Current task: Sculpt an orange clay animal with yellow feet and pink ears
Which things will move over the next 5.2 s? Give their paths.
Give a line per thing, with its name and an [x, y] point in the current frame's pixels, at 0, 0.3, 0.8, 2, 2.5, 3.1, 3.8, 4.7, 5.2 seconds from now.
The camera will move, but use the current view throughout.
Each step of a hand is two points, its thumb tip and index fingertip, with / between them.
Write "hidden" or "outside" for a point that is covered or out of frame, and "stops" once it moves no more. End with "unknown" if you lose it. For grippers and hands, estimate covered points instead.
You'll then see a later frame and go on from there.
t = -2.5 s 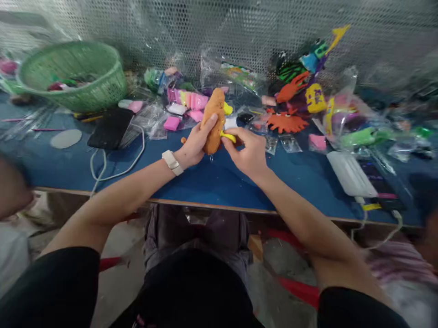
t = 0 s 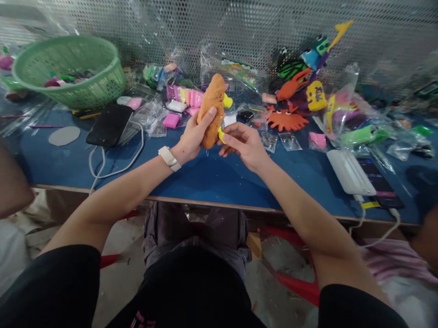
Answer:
orange clay animal with yellow feet: [213, 111] [213, 114] [214, 119] [220, 130] [217, 139] [221, 145] [221, 142] [220, 115] [223, 124]
left hand: [215, 102]/[215, 113] [217, 108]/[214, 115] [219, 107]/[221, 118] [228, 127]/[226, 130] [225, 143]/[217, 140] [226, 131]/[214, 138] [219, 144]/[220, 130] [209, 100]/[228, 125] [211, 108]/[232, 121]
right hand: [219, 138]/[223, 134] [219, 137]/[218, 137] [225, 135]/[219, 137] [245, 119]/[251, 107] [232, 146]/[231, 122] [234, 161]/[230, 129] [234, 158]/[232, 129] [234, 134]/[240, 120] [210, 160]/[212, 134]

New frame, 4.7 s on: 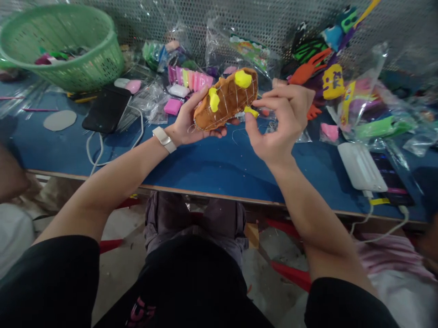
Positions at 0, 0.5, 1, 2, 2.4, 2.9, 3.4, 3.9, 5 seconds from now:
orange clay animal with yellow feet: [226, 99] [229, 110] [230, 108] [224, 113] [222, 102] [227, 104] stops
left hand: [215, 82]/[235, 112] [216, 91]/[239, 107] [209, 92]/[233, 99] [207, 91]/[232, 95] [212, 85]/[233, 85] [214, 94]/[230, 93] [217, 94]/[231, 88] [217, 92]/[233, 88] [212, 94]/[228, 95]
right hand: [241, 122]/[248, 106] [214, 149]/[217, 121] [216, 139]/[216, 114] [218, 137]/[220, 126] [209, 154]/[209, 120] [204, 156]/[206, 121] [204, 157]/[204, 124] [207, 155]/[205, 125] [205, 153]/[205, 125]

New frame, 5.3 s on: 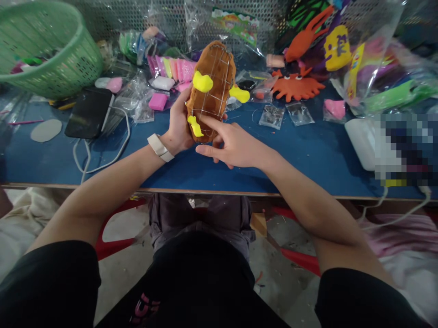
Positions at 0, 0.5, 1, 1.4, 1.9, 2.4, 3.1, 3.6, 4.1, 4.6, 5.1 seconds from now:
right hand: [193, 150]/[192, 116] [194, 152]/[191, 117] [197, 154]/[195, 115] [195, 156]/[194, 118] [194, 153]/[190, 125] [195, 150]/[190, 125] [193, 150]/[189, 119] [194, 147]/[194, 112] [193, 150]/[193, 114] [191, 152]/[190, 114] [198, 137]/[197, 110]

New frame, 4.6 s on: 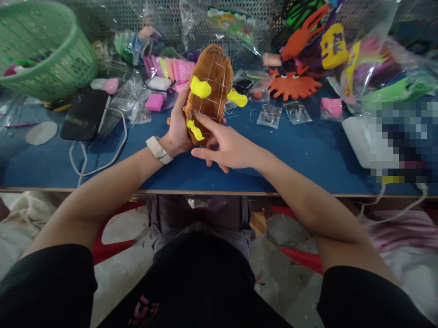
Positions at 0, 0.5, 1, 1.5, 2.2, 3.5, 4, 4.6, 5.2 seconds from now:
orange clay animal with yellow feet: [209, 94] [206, 93] [214, 98] [214, 101] [200, 101] [203, 98] [205, 107] [202, 104] [205, 101]
left hand: [192, 79]/[218, 81] [190, 82]/[213, 82] [194, 81]/[221, 85] [197, 89]/[221, 91] [182, 79]/[211, 87] [206, 79]/[204, 90] [217, 90]/[205, 95] [212, 85]/[202, 95] [215, 88]/[201, 95]
right hand: [188, 153]/[187, 115] [195, 138]/[194, 111] [191, 154]/[195, 104] [193, 145]/[197, 108] [222, 108]/[225, 113] [213, 136]/[211, 132] [194, 147]/[204, 142] [191, 138]/[202, 138] [196, 126]/[208, 127]

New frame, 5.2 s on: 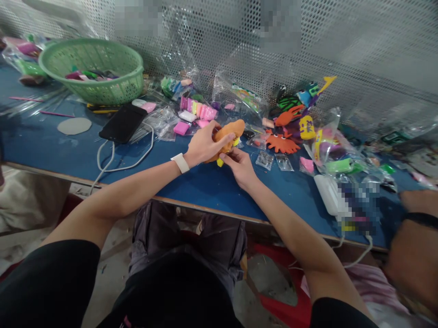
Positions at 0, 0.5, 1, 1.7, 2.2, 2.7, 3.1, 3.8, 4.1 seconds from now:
orange clay animal with yellow feet: [226, 138] [231, 138] [241, 134] [244, 134] [242, 133] [237, 128] [222, 114] [223, 109] [215, 97]
small orange clay lump: [192, 146] [192, 146] [192, 146] [192, 146] [192, 146] [192, 146] [192, 146] [208, 141] [214, 141]
left hand: [236, 133]/[221, 133] [228, 127]/[227, 129] [226, 127]/[226, 132] [236, 149]/[233, 135] [236, 143]/[229, 127] [230, 133]/[223, 121] [215, 120]/[209, 109] [217, 114]/[208, 105] [211, 100]/[201, 92]
right hand: [218, 154]/[222, 156] [228, 149]/[230, 148] [248, 140]/[237, 140] unknown

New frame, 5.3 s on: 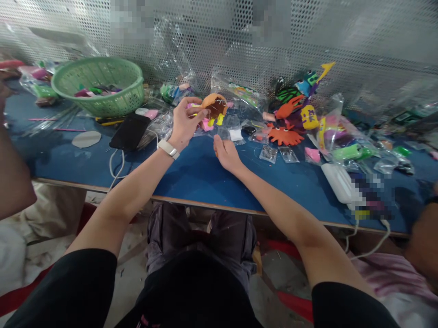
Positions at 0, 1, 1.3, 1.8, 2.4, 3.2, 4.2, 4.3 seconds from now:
orange clay animal with yellow feet: [215, 107] [222, 114] [223, 115] [222, 113] [218, 109] [215, 108] [224, 114] [221, 110]
left hand: [212, 108]/[201, 102] [214, 121]/[208, 114] [215, 122]/[208, 113] [215, 120]/[207, 113] [210, 116]/[204, 109] [211, 116]/[202, 109] [218, 120]/[209, 113] [215, 116]/[206, 109]
right hand: [216, 132]/[218, 154] [205, 135]/[222, 150] [203, 138]/[220, 152] [206, 147]/[203, 144] [203, 143]/[205, 151] [211, 149]/[204, 148] [209, 152]/[208, 142] [213, 149]/[213, 144]

